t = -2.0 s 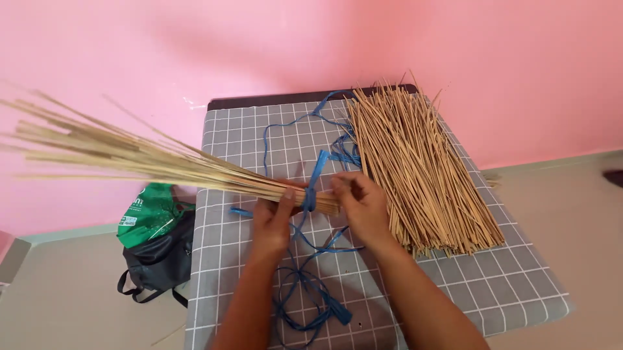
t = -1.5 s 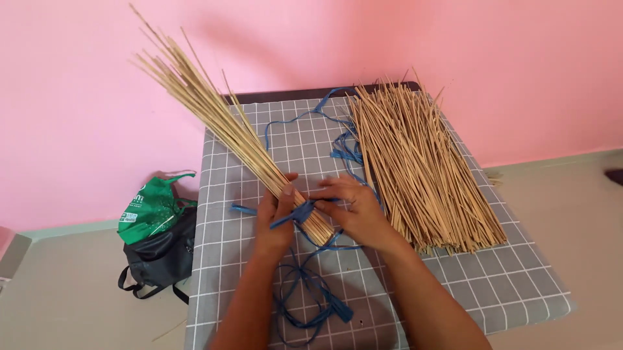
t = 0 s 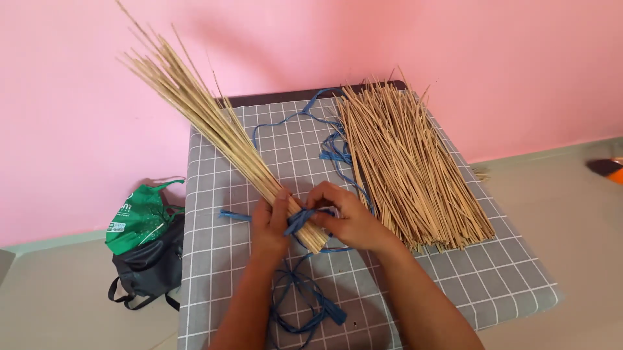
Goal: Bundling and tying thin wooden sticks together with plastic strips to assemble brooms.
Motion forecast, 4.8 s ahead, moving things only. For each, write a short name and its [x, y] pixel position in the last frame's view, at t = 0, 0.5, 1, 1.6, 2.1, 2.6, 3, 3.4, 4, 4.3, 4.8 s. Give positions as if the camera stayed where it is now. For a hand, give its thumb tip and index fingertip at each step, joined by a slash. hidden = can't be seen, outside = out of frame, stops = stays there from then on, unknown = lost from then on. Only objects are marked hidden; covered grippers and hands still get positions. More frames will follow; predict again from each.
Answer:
thick bundle of wooden sticks: [229, 141] [238, 176] [224, 185] [193, 181] [168, 175] [145, 212] [147, 202] [170, 171] [171, 201] [172, 191] [218, 149]
blue plastic tie strip: [301, 219] [304, 228] [305, 224] [294, 226] [307, 230] [298, 211] [307, 237] [354, 226] stops
left hand: [282, 191]/[293, 193] [279, 190]/[274, 184] [264, 185]/[259, 188] [252, 190]/[245, 192] [257, 189]/[251, 196] [198, 191]/[188, 201] [196, 190]/[186, 195] [251, 194]/[241, 193] [244, 196]/[239, 199] [250, 194]/[241, 197] [296, 204]/[292, 200]
right hand: [311, 215]/[306, 208] [307, 233]/[325, 229] [316, 227]/[333, 221] [317, 208]/[316, 196] [295, 238]/[291, 210] [311, 219]/[303, 208] [309, 210]/[304, 201] [277, 254]/[269, 206] [308, 203]/[288, 196] [286, 235]/[285, 196] [288, 265]/[288, 176]

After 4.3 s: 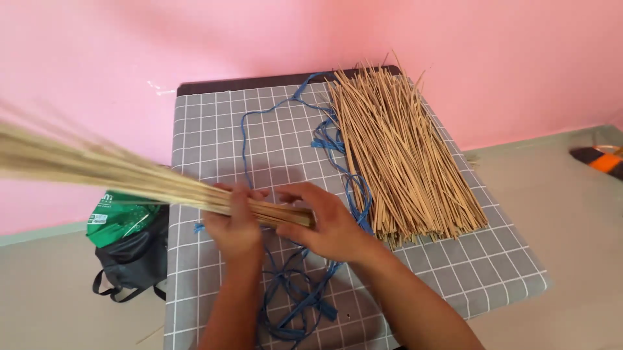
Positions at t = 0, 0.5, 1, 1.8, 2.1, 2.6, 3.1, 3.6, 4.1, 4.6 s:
thick bundle of wooden sticks: [151, 185] [201, 139] [360, 108] [366, 121] [375, 118] [385, 109] [377, 114] [380, 114] [393, 113] [387, 114]
blue plastic tie strip: [353, 220] [353, 220] [353, 220] [346, 233] [339, 226] [269, 170] [267, 150] [298, 189] [266, 178] [269, 165]
long looped blue plastic strip: [295, 297] [295, 297] [295, 297] [301, 311] [303, 309] [298, 280] [296, 260] [304, 264] stops
thin blue plastic strip: [244, 220] [244, 220] [244, 220] [232, 282] [233, 289] [211, 177] [203, 181] [211, 167] stops
left hand: [238, 186]/[229, 190] [288, 197]/[283, 192] [332, 230]/[323, 205] [334, 252]/[341, 220] [335, 245]/[345, 237] [266, 174]/[258, 181] [263, 153]/[260, 142] [354, 291]/[355, 288] [265, 153]/[268, 161] [272, 166]/[272, 180]
right hand: [278, 230]/[276, 189] [280, 263]/[279, 167] [331, 172]/[341, 143] [345, 166]/[357, 131] [349, 162]/[360, 132] [353, 162]/[366, 132] [348, 164]/[359, 136] [348, 163]/[357, 143] [358, 163]/[379, 128] [357, 161]/[379, 122]

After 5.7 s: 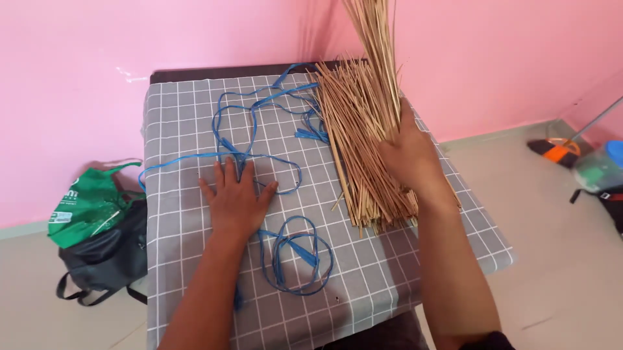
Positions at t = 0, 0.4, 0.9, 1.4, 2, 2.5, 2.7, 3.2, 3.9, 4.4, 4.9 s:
thick bundle of wooden sticks: [386, 92] [378, 133] [371, 133] [372, 139] hidden hidden hidden hidden hidden hidden hidden
blue plastic tie strip: [265, 157] [265, 157] [265, 157] [265, 157] [265, 157] [270, 161] [270, 166] [275, 168] [288, 180] stops
long looped blue plastic strip: [295, 253] [295, 253] [295, 253] [295, 253] [295, 253] [298, 264] [298, 265] [300, 273] [307, 278] stops
thin blue plastic strip: [193, 156] [193, 156] [193, 156] [193, 156] [193, 156] [193, 156] [193, 156] [193, 156] [193, 156] [193, 156] [201, 167]
left hand: [275, 183]/[251, 163] [270, 182]/[251, 165] [271, 182]/[251, 165] [272, 182]/[253, 165] [276, 183]/[255, 163] [285, 190]/[270, 167] [285, 189]/[269, 167] [270, 189]/[277, 172] [277, 190]/[295, 173] [223, 176]/[231, 154] [169, 181]/[168, 176]
right hand: [378, 150]/[398, 105] [375, 161]/[396, 135] [361, 151]/[380, 122] [366, 149]/[375, 126] [308, 191]/[306, 157] [287, 218]/[283, 196] [290, 218]/[281, 197] [305, 216]/[286, 192] [295, 203]/[280, 191] [268, 249]/[259, 205] [270, 244]/[267, 209]

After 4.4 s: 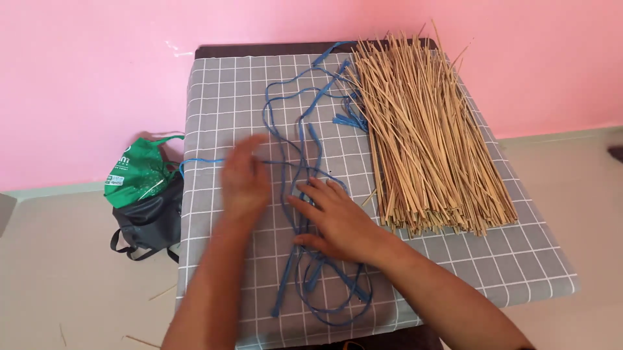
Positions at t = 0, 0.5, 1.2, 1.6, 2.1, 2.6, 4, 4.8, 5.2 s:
thin blue plastic strip: [214, 160] [236, 149] [275, 106] [271, 111] stops
small bunch of wooden sticks: hidden hidden hidden hidden hidden hidden [320, 102] [319, 101] [328, 92]
left hand: [255, 161]/[264, 139] [205, 160]/[204, 155] [260, 111]/[272, 90] [292, 168]/[292, 150] [312, 183]/[313, 178] [310, 184]/[312, 178] [329, 171]/[334, 164] [326, 177]/[326, 163] [326, 178]/[327, 166]
right hand: [293, 241]/[288, 195] [296, 236]/[296, 199] [300, 235]/[300, 195] [314, 209]/[326, 172] [398, 172]/[406, 171] [397, 174]/[406, 175] [325, 190]/[324, 185] [409, 177]/[418, 178] [394, 172]/[410, 170]

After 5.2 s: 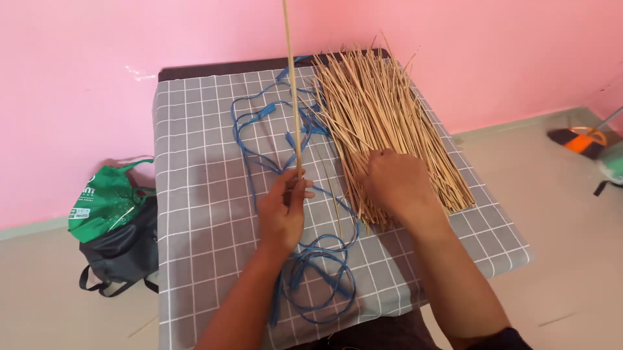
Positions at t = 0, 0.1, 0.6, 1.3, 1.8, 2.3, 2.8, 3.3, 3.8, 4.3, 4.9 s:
small bunch of wooden sticks: [295, 102] [297, 100] [307, 107] [287, 120] [282, 119] [304, 121] [295, 118] [309, 117] [308, 117] [276, 116] [252, 117]
left hand: [302, 182]/[302, 171] [301, 182]/[302, 170] [303, 182]/[305, 171] [303, 178]/[306, 166] [291, 176]/[293, 169] [308, 182]/[316, 177] [307, 177]/[311, 171] [309, 178]/[315, 166] [321, 185]/[321, 166] [282, 174]/[292, 171] [272, 171]/[281, 166]
right hand: [365, 170]/[379, 167] [372, 169]/[378, 169] [399, 157]/[397, 161] [318, 154]/[313, 152] [311, 167]/[306, 170] [303, 173]/[300, 176] [331, 154]/[325, 156] [314, 163]/[310, 167] [312, 166]/[309, 171] [321, 165]/[312, 155] [320, 193]/[330, 193]

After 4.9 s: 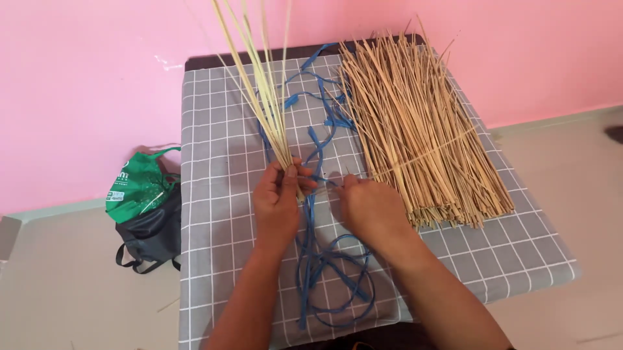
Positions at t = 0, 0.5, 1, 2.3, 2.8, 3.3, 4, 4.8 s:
small bunch of wooden sticks: [272, 112] [304, 114] [316, 117] [301, 118] [305, 117] [319, 115] [308, 117] [308, 116]
left hand: [290, 168]/[299, 163] [313, 174]/[323, 171] [329, 181]/[339, 172] [318, 180]/[327, 178] [322, 181]/[330, 179] [323, 185]/[333, 181] [317, 182]/[326, 178] [315, 181]/[323, 177]
right hand: [340, 192]/[351, 192] [347, 171]/[354, 138] [335, 170]/[329, 173] [393, 174]/[403, 174] [367, 166]/[360, 156] [330, 180]/[333, 175] [418, 161]/[428, 161] [434, 157]/[437, 157]

